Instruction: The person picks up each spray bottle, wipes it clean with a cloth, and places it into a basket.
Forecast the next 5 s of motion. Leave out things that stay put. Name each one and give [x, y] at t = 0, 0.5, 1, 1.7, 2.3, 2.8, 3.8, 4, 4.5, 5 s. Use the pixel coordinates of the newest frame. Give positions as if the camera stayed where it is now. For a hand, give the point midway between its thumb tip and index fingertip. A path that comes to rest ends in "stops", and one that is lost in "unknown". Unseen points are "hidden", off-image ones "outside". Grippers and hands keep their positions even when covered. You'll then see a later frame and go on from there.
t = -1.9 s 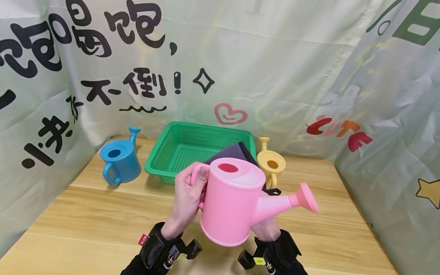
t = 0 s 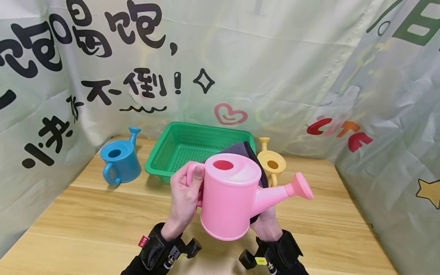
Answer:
pink watering can: [230, 196] [227, 191] [219, 177] [220, 167] [226, 161] [231, 162] stops
gray and green cleaning cloth: hidden hidden [251, 186] [258, 178] [260, 176] stops
left hand: [210, 170] [205, 169] [193, 168] [194, 171] [208, 175] [223, 179] [228, 183] [229, 183] [229, 184] [219, 172]

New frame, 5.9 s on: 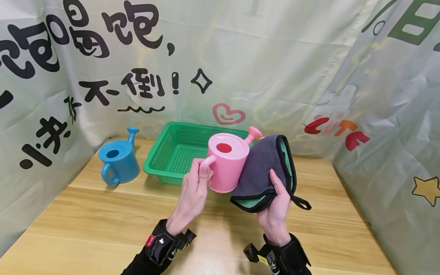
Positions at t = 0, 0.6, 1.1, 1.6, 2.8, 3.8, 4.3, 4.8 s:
pink watering can: [227, 161] [225, 160] [221, 159] [219, 157] [202, 150] [180, 139] [180, 145] [177, 149]
gray and green cleaning cloth: [265, 173] [269, 172] [274, 171] [276, 170] stops
left hand: [213, 168] [210, 167] [203, 163] [194, 160] [171, 154] [159, 147] [168, 148] [172, 151]
right hand: [273, 164] [278, 164] [285, 163] [288, 162] [295, 161] stops

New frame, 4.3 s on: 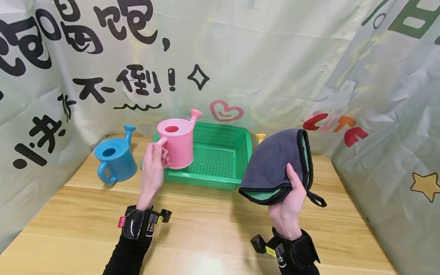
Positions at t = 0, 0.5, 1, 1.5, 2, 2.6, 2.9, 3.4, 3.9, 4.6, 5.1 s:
pink watering can: [177, 143] [175, 147] [178, 152] stops
blue watering can: [117, 160] [117, 160] [117, 160] [117, 160] [117, 160] [117, 160] [117, 160] [117, 160] [118, 160] [112, 155] [120, 139]
gray and green cleaning cloth: [278, 167] [277, 166] [278, 166] [277, 167] [277, 167] [275, 167] [276, 168] [276, 167] [277, 167] [294, 164] [311, 163]
left hand: [164, 147] [169, 150] [169, 157] [170, 166] [140, 155] [97, 161] [97, 164] [99, 168] [105, 174] [97, 163] [103, 153]
right hand: [291, 158] [290, 158] [291, 158] [290, 157] [289, 158] [288, 158] [288, 158] [289, 158] [289, 158] [309, 157] [328, 159]

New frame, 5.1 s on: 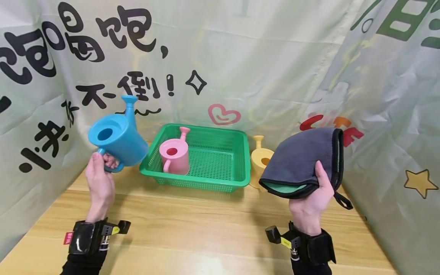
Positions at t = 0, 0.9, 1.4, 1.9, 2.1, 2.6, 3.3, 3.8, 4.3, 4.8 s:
blue watering can: [120, 141] [212, 156] [234, 165] [236, 165] [235, 165] [237, 164] stops
gray and green cleaning cloth: [305, 163] [267, 168] [270, 168] [271, 169] [271, 172] [272, 173] [271, 172] [271, 173] [267, 166] [268, 166]
left hand: [104, 155] [198, 178] [222, 190] [229, 193] [233, 196] [240, 199] [243, 201] [245, 205] [241, 203] [240, 205]
right hand: [321, 158] [273, 162] [268, 163] [264, 167] [261, 169] [263, 169] [264, 169] [262, 169] [265, 162] [266, 162]

